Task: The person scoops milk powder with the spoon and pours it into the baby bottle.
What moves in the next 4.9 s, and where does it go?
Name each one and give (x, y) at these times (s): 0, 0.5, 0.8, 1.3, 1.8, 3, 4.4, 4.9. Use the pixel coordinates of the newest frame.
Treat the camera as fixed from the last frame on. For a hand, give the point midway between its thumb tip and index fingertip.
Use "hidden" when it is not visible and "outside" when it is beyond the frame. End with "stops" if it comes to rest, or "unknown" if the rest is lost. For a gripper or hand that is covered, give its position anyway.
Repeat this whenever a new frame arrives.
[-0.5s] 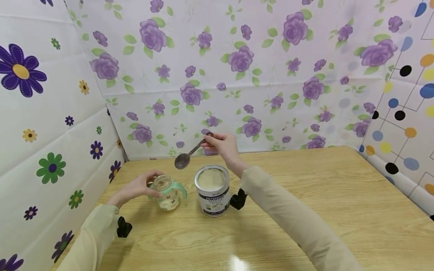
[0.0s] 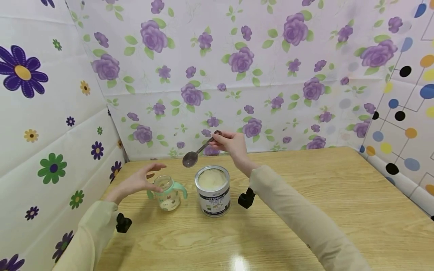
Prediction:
dark brown spoon: (201, 150) (212, 149) (219, 151) (221, 158) (221, 163) (215, 169) (216, 175) (219, 170)
left hand: (165, 176) (180, 171) (189, 172) (199, 175) (204, 176) stops
right hand: (211, 135) (221, 135) (226, 136) (227, 144) (224, 150) (214, 160) (216, 163) (223, 157)

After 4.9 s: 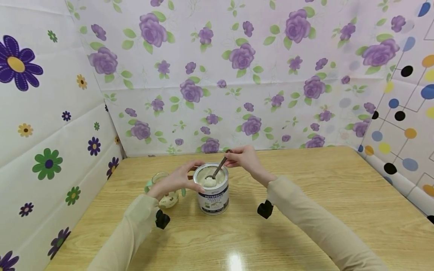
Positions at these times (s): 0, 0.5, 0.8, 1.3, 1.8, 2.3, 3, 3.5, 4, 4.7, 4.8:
dark brown spoon: (218, 168) (219, 163) (218, 164) (220, 163) (220, 163) (221, 162) (221, 161) (219, 154) (207, 151) (187, 150) (184, 151)
left hand: (203, 174) (203, 174) (203, 174) (203, 174) (203, 174) (203, 174) (197, 169) (181, 165) (167, 167) (161, 174) (161, 175)
right hand: (222, 155) (224, 149) (225, 150) (226, 150) (227, 149) (228, 148) (229, 146) (227, 140) (217, 136) (197, 136) (195, 137)

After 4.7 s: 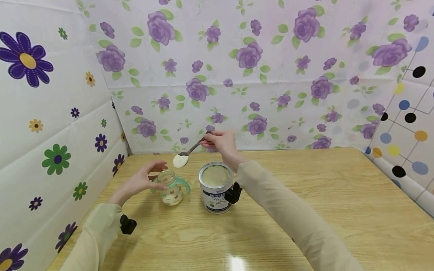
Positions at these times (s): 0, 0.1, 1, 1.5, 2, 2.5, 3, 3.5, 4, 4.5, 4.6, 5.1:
dark brown spoon: (193, 148) (190, 149) (179, 157) (175, 160) (172, 165) (170, 168) (172, 170) (172, 170) (172, 165) (176, 157) (178, 154) (189, 148)
right hand: (203, 135) (200, 135) (187, 142) (180, 145) (172, 151) (170, 159) (172, 160) (173, 158) (178, 149) (185, 142) (187, 140) (199, 133)

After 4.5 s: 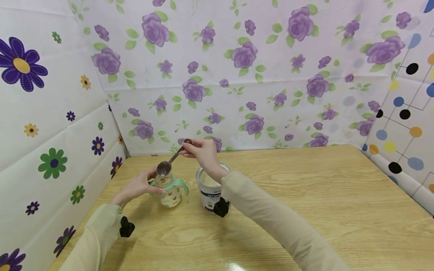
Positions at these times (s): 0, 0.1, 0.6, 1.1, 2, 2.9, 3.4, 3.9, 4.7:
dark brown spoon: (173, 158) (175, 155) (186, 149) (201, 144) (223, 148) (221, 165) (218, 166) (213, 171) (212, 175)
left hand: (166, 179) (166, 181) (166, 181) (168, 172) (195, 166) (205, 174) stops
right hand: (182, 143) (184, 141) (196, 134) (211, 131) (230, 134) (224, 154) (220, 158) (214, 162) (212, 165)

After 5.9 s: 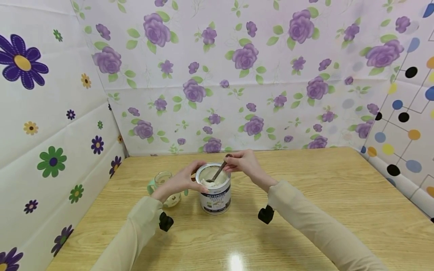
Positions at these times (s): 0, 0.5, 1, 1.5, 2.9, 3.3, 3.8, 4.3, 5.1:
dark brown spoon: (218, 172) (220, 167) (220, 166) (221, 165) (223, 164) (225, 162) (225, 161) (226, 160) (223, 153)
left hand: (206, 174) (206, 174) (206, 174) (206, 174) (206, 174) (205, 174) (206, 174) (204, 173) (181, 163)
right hand: (222, 159) (225, 153) (226, 152) (227, 151) (229, 150) (231, 149) (233, 148) (233, 147) (232, 140)

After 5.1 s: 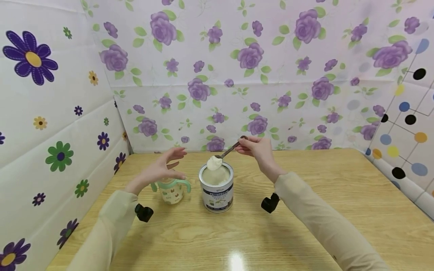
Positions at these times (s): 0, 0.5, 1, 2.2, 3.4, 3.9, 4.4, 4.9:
dark brown spoon: (227, 152) (216, 147) (201, 146) (182, 154) (175, 162) (173, 165) stops
left hand: (184, 160) (170, 163) (166, 170) (169, 178) stops
right hand: (236, 139) (227, 134) (212, 134) (191, 141) (177, 150) (174, 153) stops

